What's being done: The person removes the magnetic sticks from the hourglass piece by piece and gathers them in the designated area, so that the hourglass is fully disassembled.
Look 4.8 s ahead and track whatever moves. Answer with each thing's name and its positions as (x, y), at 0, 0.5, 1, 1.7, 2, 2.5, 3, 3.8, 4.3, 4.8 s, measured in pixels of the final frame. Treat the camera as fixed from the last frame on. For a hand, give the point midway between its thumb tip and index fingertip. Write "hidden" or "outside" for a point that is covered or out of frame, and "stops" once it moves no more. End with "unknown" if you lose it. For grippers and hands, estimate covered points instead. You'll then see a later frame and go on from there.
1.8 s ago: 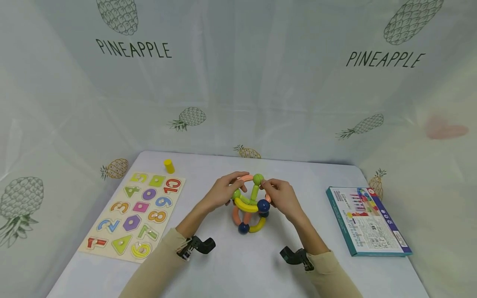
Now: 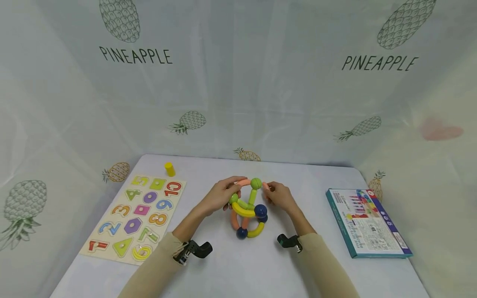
right hand: (267, 189) (267, 190) (267, 190) (257, 181) (250, 188) (252, 189) (252, 188) (256, 185) stops

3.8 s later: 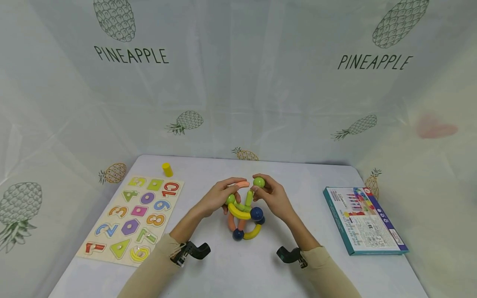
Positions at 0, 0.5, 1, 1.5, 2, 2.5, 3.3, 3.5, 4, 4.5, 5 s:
green magnetic ball: (259, 182) (260, 183) (260, 183) (263, 184) (273, 199) (275, 211) stops
right hand: (254, 184) (255, 184) (256, 185) (260, 185) (272, 200) (276, 213) (274, 214) (274, 214) (274, 208) (251, 200) (246, 202)

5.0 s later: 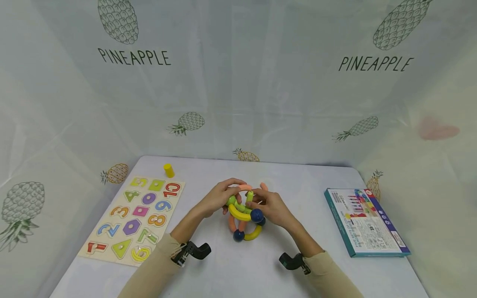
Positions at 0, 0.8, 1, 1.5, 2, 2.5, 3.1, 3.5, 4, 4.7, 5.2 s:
green straight magnetic stick: (250, 198) (265, 191) (271, 197) (270, 235) (270, 240) stops
green magnetic ball: (232, 200) (231, 200) (231, 199) (230, 198) (229, 198) (229, 199) (229, 199) (229, 199) (229, 199) (228, 189) (230, 188)
right hand: (247, 202) (263, 193) (270, 199) (271, 234) (270, 240) (271, 240) (272, 242) (273, 230) (254, 193) (250, 185) (250, 187)

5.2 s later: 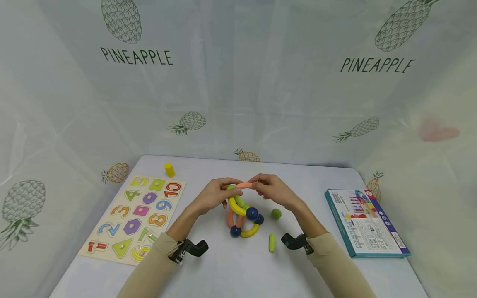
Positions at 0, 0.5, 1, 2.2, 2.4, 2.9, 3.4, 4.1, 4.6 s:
pink curved magnetic stick: (246, 185) (252, 196) (252, 193) (271, 191) stops
green magnetic ball: (231, 188) (233, 189) (235, 188) (234, 189) (234, 189) (235, 188) (238, 185) (243, 182) (244, 181)
yellow curved magnetic stick: (236, 208) (237, 208) (237, 207) (236, 207) (236, 207) (236, 206) (236, 203) (234, 199) (234, 198)
dark blue magnetic ball: (252, 214) (253, 215) (252, 214) (251, 214) (251, 214) (251, 214) (249, 213) (243, 209) (241, 208)
right hand: (251, 187) (244, 194) (246, 190) (272, 189) (272, 190) (268, 179) (239, 189) (241, 187) (243, 186)

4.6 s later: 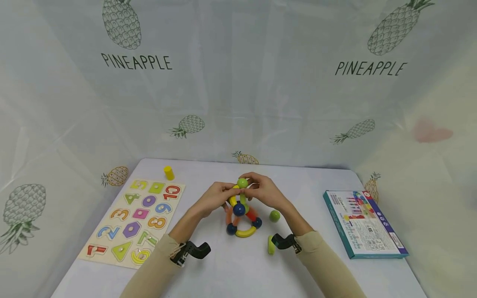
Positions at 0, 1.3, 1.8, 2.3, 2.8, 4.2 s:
green magnetic ball: (242, 183) (242, 183) (244, 181) (244, 180) (271, 188) (286, 218)
right hand: (242, 188) (241, 186) (242, 184) (243, 182) (270, 190) (287, 222)

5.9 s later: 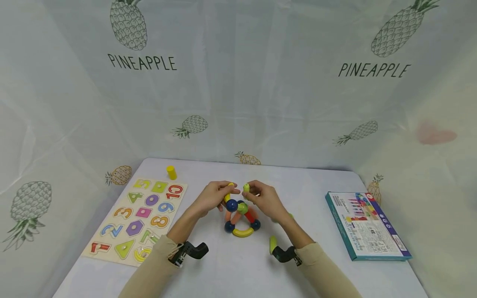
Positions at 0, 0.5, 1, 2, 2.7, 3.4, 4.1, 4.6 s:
green straight magnetic stick: (247, 190) (273, 209) (282, 242) (277, 244) stops
yellow curved magnetic stick: (227, 195) (226, 193) (226, 193) (227, 194) (233, 191) (238, 189) (249, 183) (252, 192)
dark blue magnetic ball: (231, 205) (230, 203) (230, 203) (230, 204) (231, 203) (229, 202) (235, 187) (238, 186)
left hand: (236, 188) (234, 186) (234, 186) (235, 187) (244, 184) (245, 184) (243, 187) (245, 189)
right hand: (244, 194) (272, 210) (283, 242) (278, 243) (255, 199) (242, 190) (255, 186) (251, 192)

